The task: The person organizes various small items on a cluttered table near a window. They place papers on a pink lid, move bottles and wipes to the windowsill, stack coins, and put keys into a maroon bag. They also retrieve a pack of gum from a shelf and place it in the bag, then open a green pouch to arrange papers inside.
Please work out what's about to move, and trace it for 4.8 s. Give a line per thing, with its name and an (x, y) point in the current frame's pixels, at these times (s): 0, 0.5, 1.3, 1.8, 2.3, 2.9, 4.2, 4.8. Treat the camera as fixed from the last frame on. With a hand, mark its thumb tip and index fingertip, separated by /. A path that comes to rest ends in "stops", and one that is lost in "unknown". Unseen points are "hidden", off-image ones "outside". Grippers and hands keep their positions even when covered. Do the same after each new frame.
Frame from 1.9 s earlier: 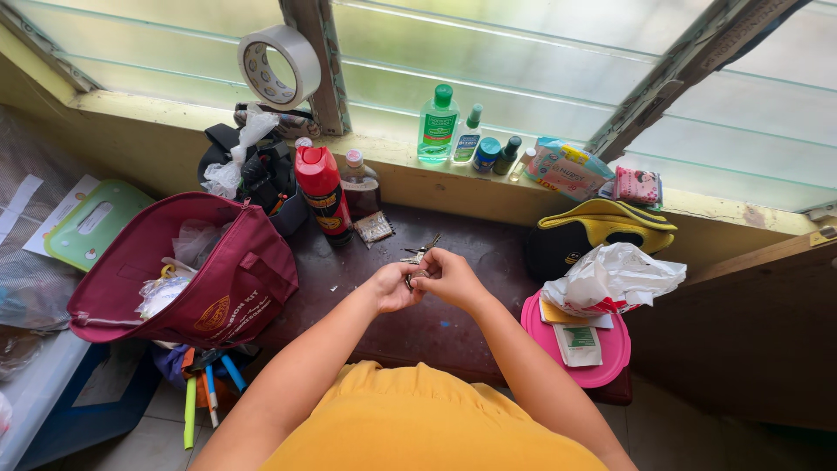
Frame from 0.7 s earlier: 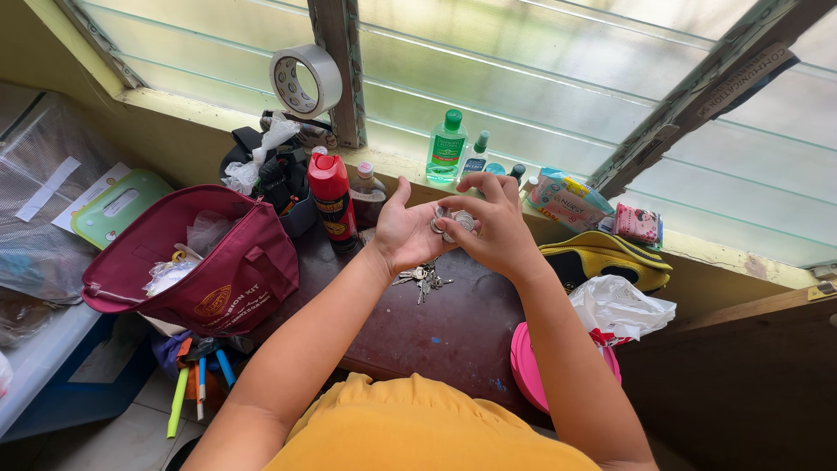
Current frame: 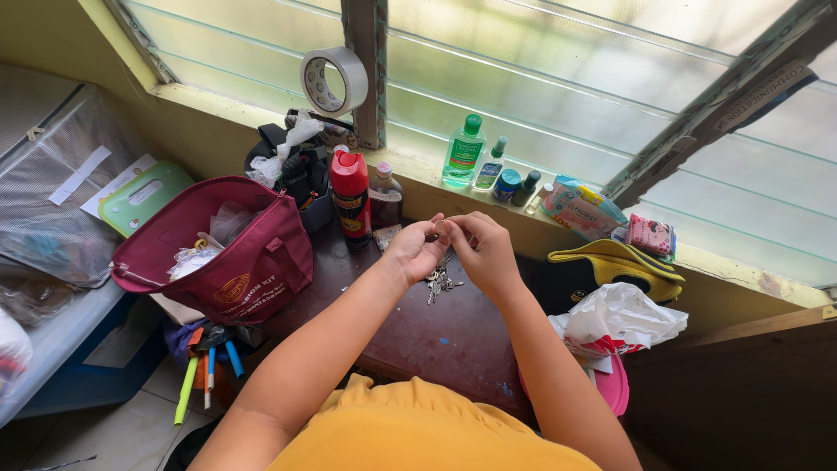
stack of coins: (430, 237) hidden hidden hidden hidden hidden (422, 168) (422, 168)
gold coin: hidden (436, 227) (453, 252) hidden hidden hidden hidden hidden
red spray can: (351, 196) (351, 196) (351, 196) (351, 196) (351, 196) (351, 196) (351, 196) (327, 194)
left hand: (438, 226)/(440, 215) (390, 239)/(397, 239) (399, 267)/(397, 261) (443, 212)/(466, 227) (413, 188)/(414, 188) (415, 173)/(424, 162) (330, 217)/(331, 202) (328, 201)/(340, 154)
right hand: (447, 227)/(445, 222) (441, 227)/(441, 224) (459, 251)/(458, 250) (448, 240)/(458, 242) (486, 225)/(490, 229) (489, 231)/(494, 236) (425, 200)/(414, 185) (335, 205)/(349, 154)

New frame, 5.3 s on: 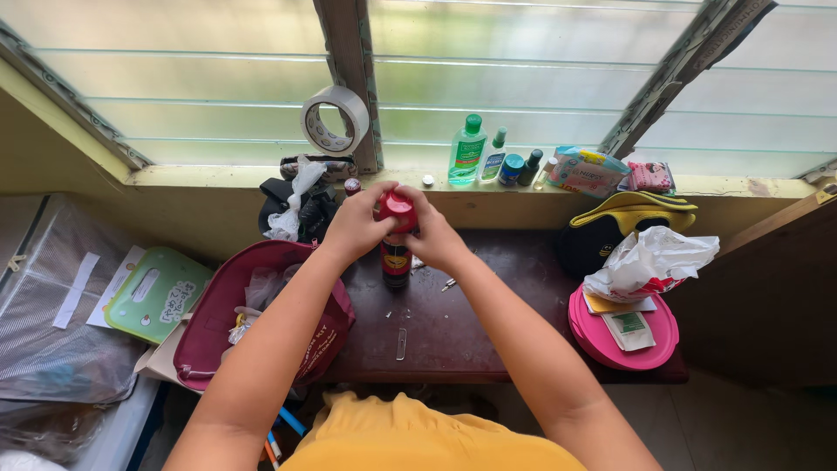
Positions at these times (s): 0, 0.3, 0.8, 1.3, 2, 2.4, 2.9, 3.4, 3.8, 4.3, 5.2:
red spray can: (398, 238) (407, 221) (378, 223) (373, 221) (369, 218) (370, 220) (371, 219) (372, 220) (373, 222) (376, 225) (372, 239)
small cracker packet: (417, 262) (417, 262) (417, 262) (417, 262) (417, 262) (417, 262) (417, 262) (420, 251) (433, 193) (392, 145) (417, 125)
left hand: (397, 219)/(395, 183) (410, 204)/(400, 166) (386, 211)/(365, 182) (378, 200)/(367, 184) (368, 201)/(354, 185) (367, 202)/(356, 183) (369, 202)/(354, 184) (368, 202)/(351, 181) (371, 201)/(356, 178) (371, 203)/(359, 182) (397, 151)/(389, 124)
right hand: (391, 241)/(398, 190) (401, 223)/(401, 170) (381, 218)/(366, 178) (379, 203)/(365, 180) (383, 198)/(359, 177) (379, 199)/(363, 177) (424, 233)/(424, 227) (417, 264)/(435, 246) (432, 201)/(446, 194) (407, 147)/(416, 135) (432, 145)/(429, 126)

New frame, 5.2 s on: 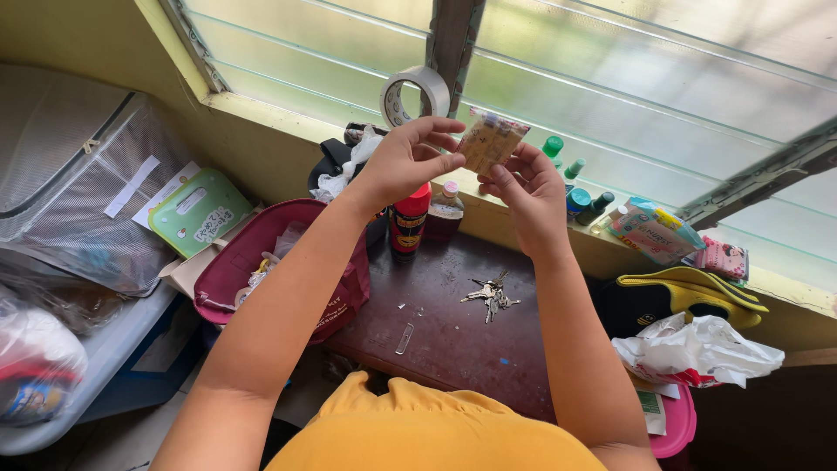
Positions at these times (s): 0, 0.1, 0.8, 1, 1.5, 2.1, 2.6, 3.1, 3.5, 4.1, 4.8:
small cracker packet: (490, 143) (495, 134) (503, 127) (501, 145) (537, 175) (560, 221) (508, 321) (609, 211) outside hidden hidden
left hand: (459, 162)/(461, 129) (465, 152)/(471, 121) (508, 144)/(516, 96) (499, 144)/(501, 110) (514, 155)/(526, 127) (517, 180)/(527, 149) (464, 237)/(466, 203) (474, 205)/(461, 152) (505, 168)/(501, 125) (488, 121)/(494, 93) (484, 140)/(493, 130)
right hand: (498, 166)/(503, 144) (506, 161)/(510, 139) (504, 167)/(512, 153) (557, 146)/(573, 122) (554, 165)/(551, 148) (558, 185)/(554, 167) (510, 224)/(497, 207) (582, 132)/(582, 115) outside outside (517, 223)/(509, 220)

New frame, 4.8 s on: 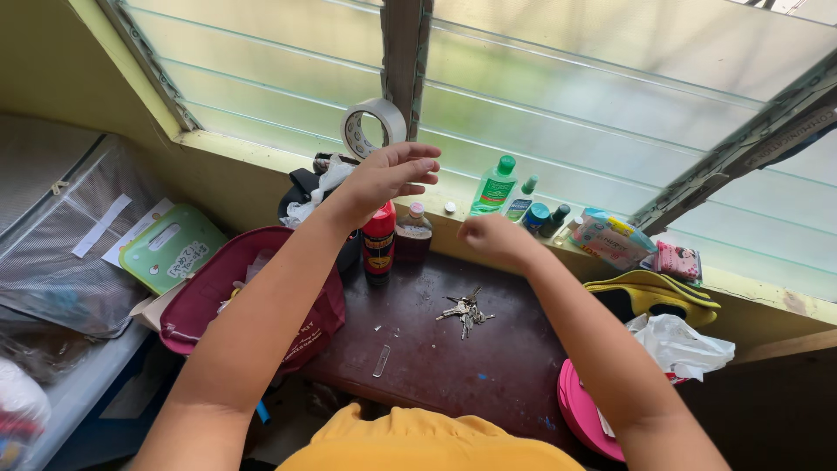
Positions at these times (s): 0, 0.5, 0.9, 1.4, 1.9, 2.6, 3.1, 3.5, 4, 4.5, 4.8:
bunch of keys: (466, 311) (461, 325) (453, 232) (418, 201) (346, 253) (360, 295) (373, 283) (358, 263) (366, 266) (383, 261) (375, 264)
maroon zippered bag: (252, 301) (252, 301) (252, 301) (252, 301) (268, 316) (269, 315) (281, 312) (278, 310) (284, 312) (268, 316) (273, 314)
left hand: (426, 161)/(436, 153) (371, 181)/(382, 176) (420, 220)/(427, 197) (412, 197)/(418, 191) (214, 296)/(235, 277) (196, 310)/(221, 278) (250, 353)/(236, 262) (260, 353)/(241, 255) (283, 311)/(265, 265) (360, 277)/(357, 266) (348, 264)/(343, 257)
right hand: (470, 236)/(463, 234) (465, 331)/(467, 311) (456, 244)/(455, 229) (431, 188)/(412, 176) (317, 259)/(337, 258) (347, 298)/(355, 290) (355, 289)/(372, 288) (341, 280)/(354, 277) (342, 287)/(355, 274) (364, 278)/(374, 261) (356, 281)/(372, 267)

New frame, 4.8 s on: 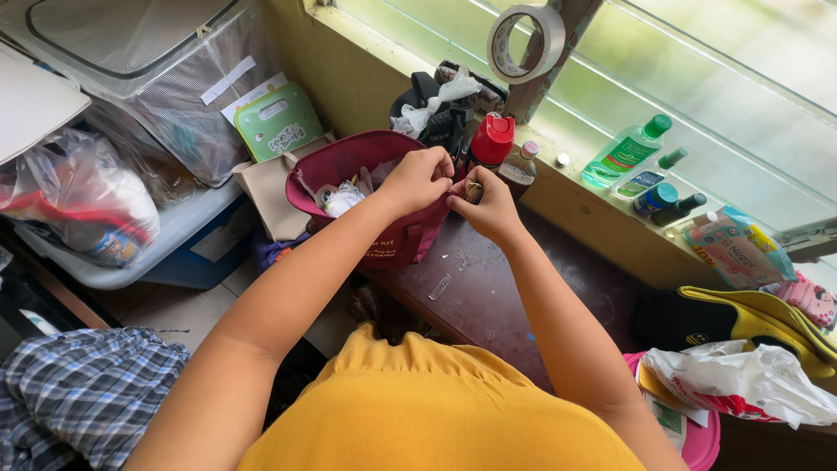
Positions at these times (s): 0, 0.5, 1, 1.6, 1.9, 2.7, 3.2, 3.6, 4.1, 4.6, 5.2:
bunch of keys: (472, 191) (493, 194) (512, 210) (585, 242) (719, 157) (705, 124) (695, 141) (705, 152) (608, 132) (567, 218) (553, 269)
maroon zippered bag: (369, 200) (376, 217) (363, 191) stops
small clear plastic strip: (439, 285) (439, 285) (491, 247) (591, 173) (673, 112) hidden hidden hidden hidden (543, 137) (543, 137)
left hand: (446, 182)/(444, 173) (276, 149)/(263, 142) (441, 280)/(440, 271) (557, 207)/(557, 194) (653, 104)/(650, 92) (534, 124)/(537, 125) (528, 131)/(531, 132) (551, 129)/(552, 131) (597, 145)/(594, 118) (558, 211)/(572, 203) (546, 239)/(550, 255)
right hand: (449, 201)/(469, 192) (475, 200)/(488, 194) (487, 212)/(502, 204) (561, 233)/(576, 238) (674, 139)/(699, 146) (670, 115)/(677, 102) (660, 136)/(664, 125) (671, 142)/(673, 135) (648, 107)/(623, 102) (586, 215)/(587, 200) (556, 258)/(549, 258)

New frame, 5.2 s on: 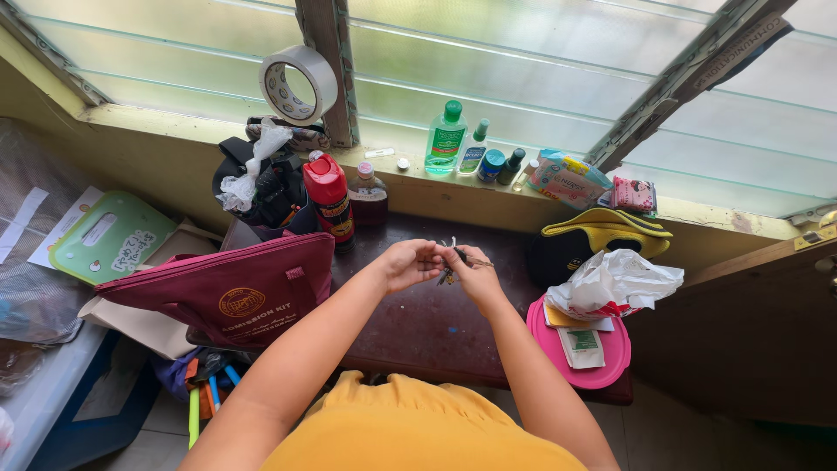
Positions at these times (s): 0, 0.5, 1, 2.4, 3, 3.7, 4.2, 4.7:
bunch of keys: (450, 260) (444, 219) (500, 217) outside outside hidden hidden hidden
left hand: (432, 238)/(443, 249) (434, 216)/(435, 203) (483, 203)/(495, 198) outside outside unknown
right hand: (446, 251)/(443, 252) (465, 211)/(453, 205) (532, 230)/(539, 223) outside outside unknown

